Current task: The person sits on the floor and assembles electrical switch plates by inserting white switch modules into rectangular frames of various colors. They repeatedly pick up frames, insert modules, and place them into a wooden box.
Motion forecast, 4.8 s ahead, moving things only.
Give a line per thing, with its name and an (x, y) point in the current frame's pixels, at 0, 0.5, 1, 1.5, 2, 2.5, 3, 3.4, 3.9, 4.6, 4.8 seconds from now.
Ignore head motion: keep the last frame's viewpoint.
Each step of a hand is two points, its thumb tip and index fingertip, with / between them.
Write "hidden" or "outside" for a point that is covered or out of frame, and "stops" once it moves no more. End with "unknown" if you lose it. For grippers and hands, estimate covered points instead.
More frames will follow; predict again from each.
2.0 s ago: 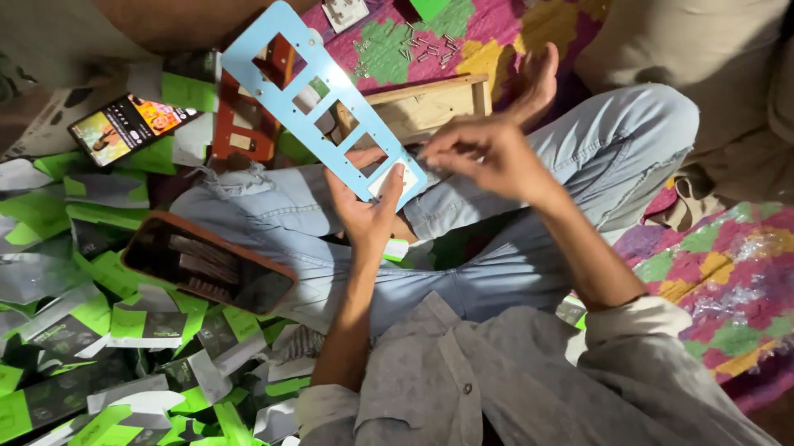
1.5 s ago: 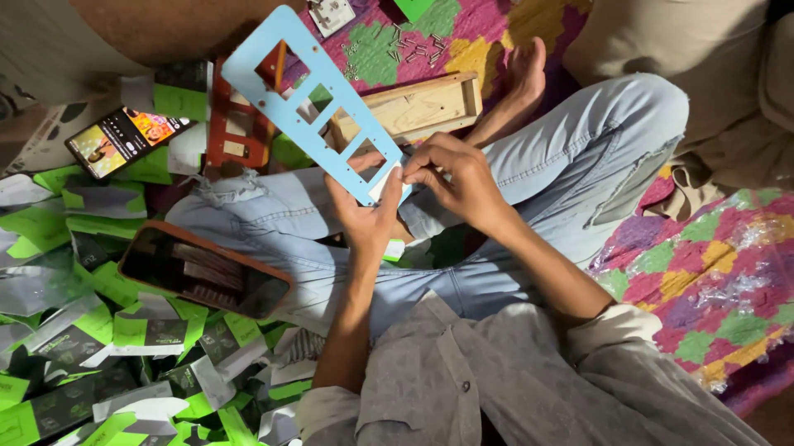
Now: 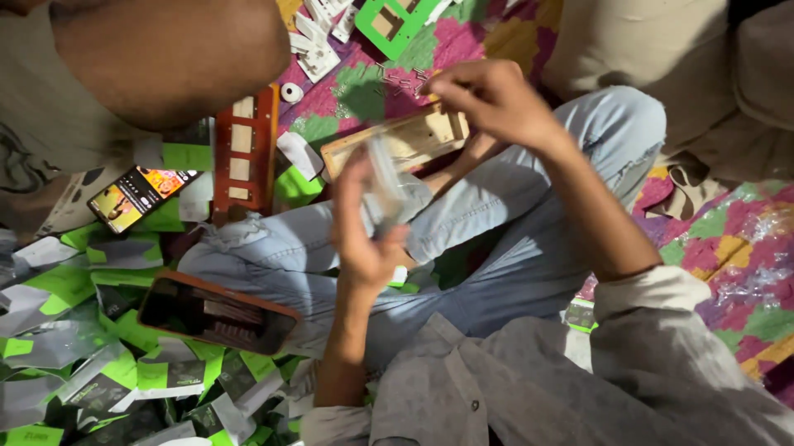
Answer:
blue and cream switch plate: (382, 180) (333, 229) (373, 232) (406, 224) (401, 228) (395, 229) (376, 230) (372, 233) (371, 236) (376, 237) (363, 216)
left hand: (408, 226)/(356, 155) (262, 228)/(297, 173) (311, 218)/(353, 170) (354, 194)/(388, 168) (351, 194)/(388, 167) (344, 195)/(379, 168) (317, 201)/(356, 167) (313, 203)/(353, 169) (310, 206)/(349, 171) (321, 203)/(356, 174) (349, 207)/(324, 174)
right hand: (440, 91)/(437, 98) (365, 112)/(354, 105) (377, 112)/(375, 105) (425, 167)/(425, 156) (410, 175)/(406, 160) (403, 171)/(402, 163) (385, 196)/(380, 177) (383, 197)/(375, 170) (379, 201)/(371, 175) (380, 197)/(378, 171) (393, 257)/(375, 197)

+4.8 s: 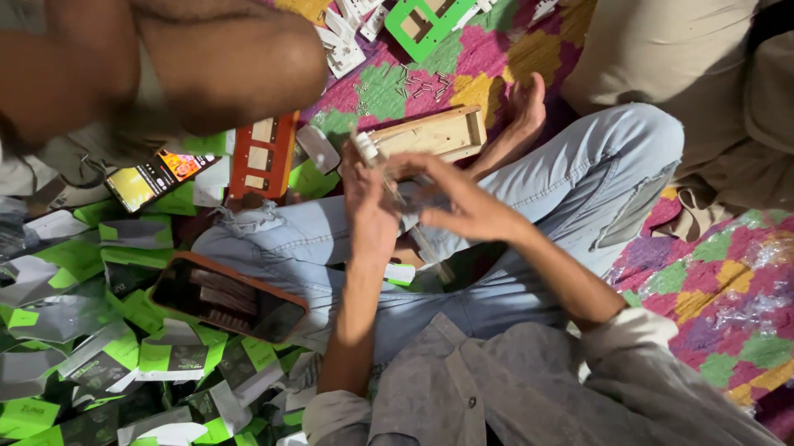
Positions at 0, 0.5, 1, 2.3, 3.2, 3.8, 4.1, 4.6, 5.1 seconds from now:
blue and cream switch plate: (385, 183) (459, 186) (459, 191) (443, 189) (457, 167) (456, 188) (433, 189) (434, 173) (447, 192)
white switch module: hidden hidden hidden (378, 21) (420, 199) (426, 199) (410, 198) (404, 182) (422, 203)
left hand: (373, 172)/(350, 140) (407, 185)/(395, 168) (423, 204)/(414, 193) (398, 190)/(410, 187) (419, 201)/(404, 177) (421, 203)/(410, 185) (407, 199)/(398, 183) (401, 185)/(392, 167) (420, 207)/(403, 188)
right hand: (415, 219)/(402, 159) (481, 166)/(442, 148) (398, 78)/(396, 57) (358, 22)/outside (437, 206)/(444, 198) (439, 96)/(434, 87) (419, 95)/(422, 96) (414, 64)/(415, 60) (437, 178)/(444, 174)

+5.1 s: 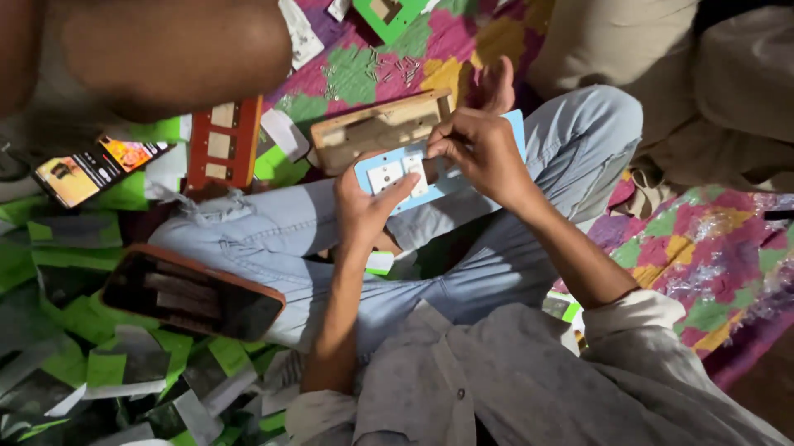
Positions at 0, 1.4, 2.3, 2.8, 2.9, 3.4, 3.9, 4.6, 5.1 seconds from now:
blue and cream switch plate: (439, 162) (442, 157) (440, 159) (431, 159) (432, 159) (469, 151) (476, 140) (203, 94) (226, 90)
white switch module: (416, 173) (416, 172) (414, 175) (410, 166) (409, 161) (417, 157) (411, 173) (282, 156) (294, 151)
left hand: (414, 178)/(396, 160) (417, 176)/(395, 155) (416, 176)/(392, 154) (413, 171)/(382, 141) (413, 169)/(363, 125) (438, 192)/(410, 136) (444, 201)/(398, 151) (230, 179)/(277, 118) (240, 168)/(295, 113)
right hand: (432, 147)/(439, 143) (408, 164)/(423, 137) (423, 168)/(416, 151) (424, 134)/(437, 122) (433, 129)/(445, 117) (450, 117)/(457, 107) (543, 116)/(537, 97) (335, 61)/(328, 53) (338, 67)/(324, 62)

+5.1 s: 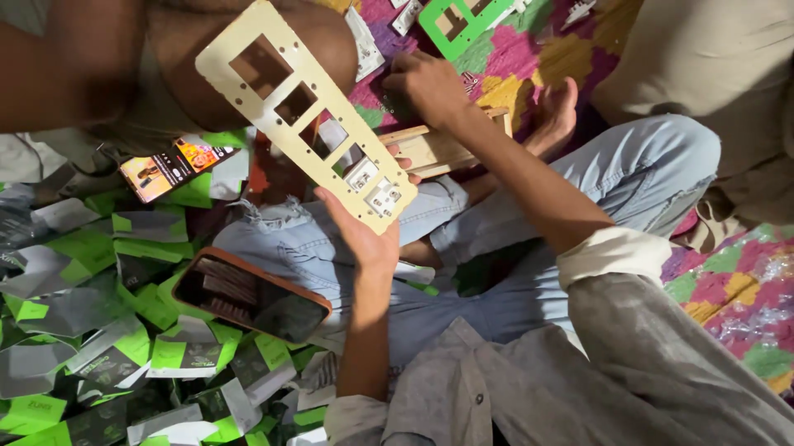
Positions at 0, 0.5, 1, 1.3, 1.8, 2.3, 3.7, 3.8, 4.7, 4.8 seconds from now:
blue and cream switch plate: (306, 118) (309, 114) (350, 112) (366, 114) (379, 117) (382, 115) (375, 116) stops
white switch module: (361, 176) (361, 170) (387, 169) (397, 168) (405, 170) (407, 169) (403, 171) stops
small metal screw: hidden hidden (437, 157) (435, 167) (426, 164) stops
left hand: (312, 191)/(364, 139) (311, 184)/(370, 134) (345, 181)/(370, 146) (357, 176)/(380, 145) (364, 172)/(392, 144) (365, 170)/(395, 139) (361, 173)/(387, 142) stops
right hand: (403, 89)/(390, 84) (396, 90)/(392, 83) (444, 162)/(449, 156) (443, 175)/(442, 159) (435, 175)/(433, 159) stops

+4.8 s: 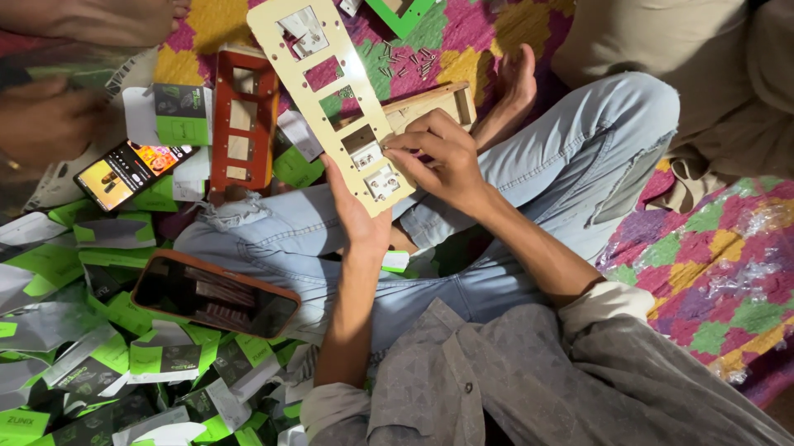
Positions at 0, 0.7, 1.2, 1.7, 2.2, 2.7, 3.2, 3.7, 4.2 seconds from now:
small metal screw: (383, 149) (389, 148) (388, 148) (392, 150) (399, 151) (400, 140) (397, 143) (389, 150) (392, 150)
right hand: (391, 156)/(392, 140) (394, 156)/(396, 141) (395, 156)/(393, 139) (393, 157)/(397, 140) (404, 151)/(405, 142) (408, 146)/(406, 138) (408, 149)/(403, 135) (401, 153)/(397, 141) (400, 154)/(401, 142)

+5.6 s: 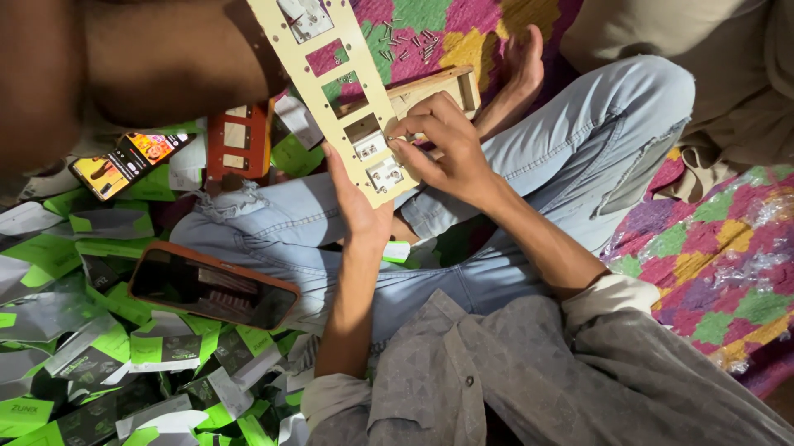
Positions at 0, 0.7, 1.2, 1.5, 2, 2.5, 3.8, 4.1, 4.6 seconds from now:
blue and cream switch plate: (331, 87) (334, 88) (335, 89) (329, 89) (268, 90) (225, 108) (307, 85) (328, 85) (330, 89)
white switch module: (370, 146) (371, 148) (373, 150) (369, 149) (330, 154) (302, 164) (352, 138) (366, 140) (367, 144)
left hand: (321, 150)/(348, 116) (325, 156)/(349, 123) (326, 158)/(351, 125) (320, 157)/(352, 121) (283, 171)/(324, 117) (251, 191)/(294, 129) (306, 148)/(353, 107) (322, 149)/(362, 112) (323, 151)/(356, 118)
right hand: (395, 145)/(398, 130) (392, 147)/(397, 132) (396, 146)/(395, 136) (418, 121)/(416, 118) (390, 68)/(390, 59) (358, 53)/(350, 44) (422, 99)/(429, 94) (427, 121)/(432, 111) (406, 141)/(400, 127)

